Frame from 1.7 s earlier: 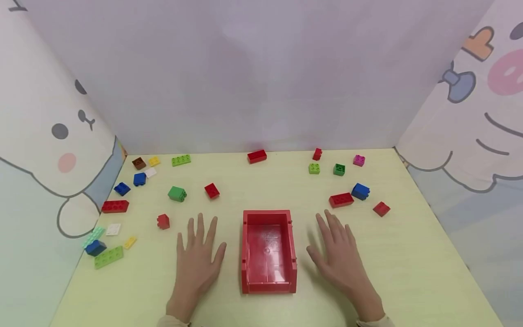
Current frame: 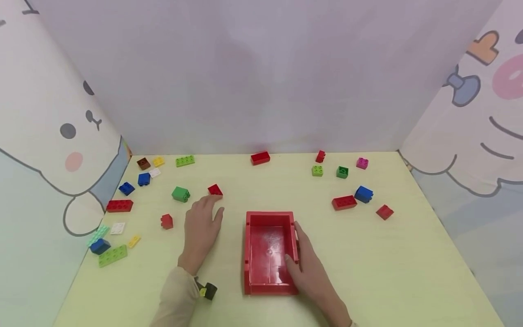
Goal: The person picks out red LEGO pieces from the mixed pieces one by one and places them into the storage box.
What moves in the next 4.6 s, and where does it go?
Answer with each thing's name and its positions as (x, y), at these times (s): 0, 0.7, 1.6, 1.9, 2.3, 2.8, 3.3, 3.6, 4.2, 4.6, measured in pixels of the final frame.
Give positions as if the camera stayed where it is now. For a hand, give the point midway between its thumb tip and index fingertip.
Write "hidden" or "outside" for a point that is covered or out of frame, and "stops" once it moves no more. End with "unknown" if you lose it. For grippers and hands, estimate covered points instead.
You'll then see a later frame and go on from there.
small red square LEGO brick: (215, 190) (216, 191) (217, 193) (217, 193) (216, 194) (223, 193) (227, 196) (235, 205) (252, 220) (255, 225)
left hand: (229, 203) (226, 188) (227, 191) (227, 191) (227, 192) (231, 192) (234, 196) (242, 204) (261, 220) (266, 225)

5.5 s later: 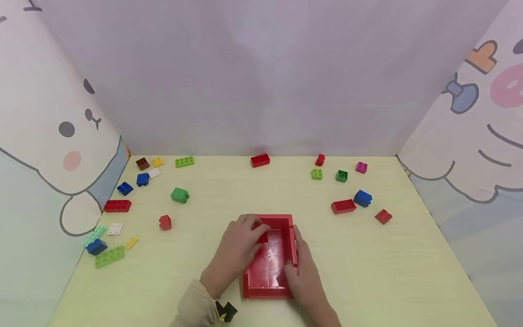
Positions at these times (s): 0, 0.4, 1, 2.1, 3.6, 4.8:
small red square LEGO brick: (262, 236) (262, 238) hidden hidden hidden (255, 243)
left hand: (272, 236) (269, 236) (266, 237) (267, 240) (269, 247) (245, 231)

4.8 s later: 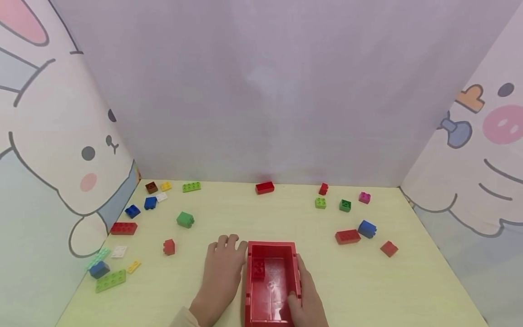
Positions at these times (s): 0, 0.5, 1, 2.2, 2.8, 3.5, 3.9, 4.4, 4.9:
left hand: (249, 254) (227, 249) (206, 245) (192, 245) (185, 245) (183, 246) (183, 245) (188, 246) (195, 244)

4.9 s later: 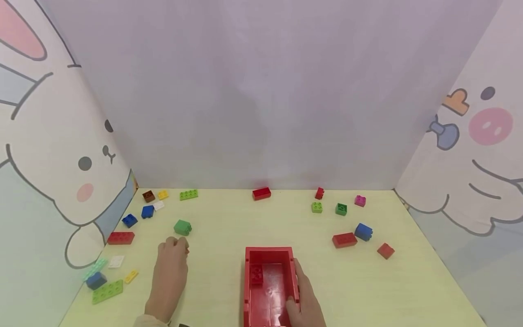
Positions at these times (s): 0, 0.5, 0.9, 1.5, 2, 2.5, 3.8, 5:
small red narrow LEGO brick: hidden (196, 249) (201, 249) (210, 251) (217, 254) (222, 256) (246, 262) (268, 278)
left hand: (193, 251) (207, 249) (211, 250) (220, 253) (227, 256) (233, 257) (258, 263) (278, 278)

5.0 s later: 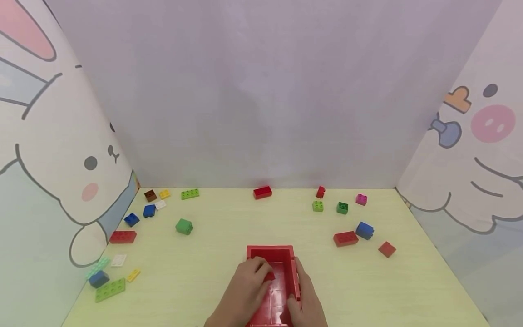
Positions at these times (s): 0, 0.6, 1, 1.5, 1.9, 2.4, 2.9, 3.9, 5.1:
small red narrow LEGO brick: (269, 276) (275, 288) (277, 294) hidden hidden hidden (272, 299) stops
left hand: (279, 277) (287, 288) (288, 294) (285, 303) (284, 305) (286, 293) (271, 275) (241, 253) (218, 241)

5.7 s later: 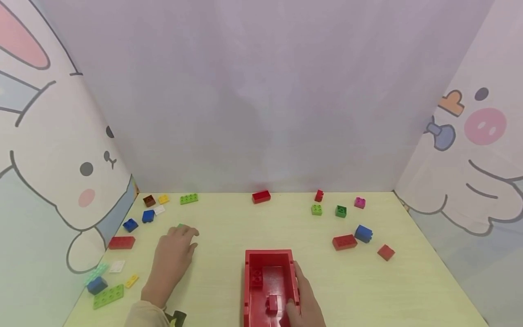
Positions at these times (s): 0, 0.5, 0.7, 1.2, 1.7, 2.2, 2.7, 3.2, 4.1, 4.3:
left hand: (204, 239) (192, 236) (185, 236) (172, 236) (161, 238) (149, 235) (140, 241) (135, 242) stops

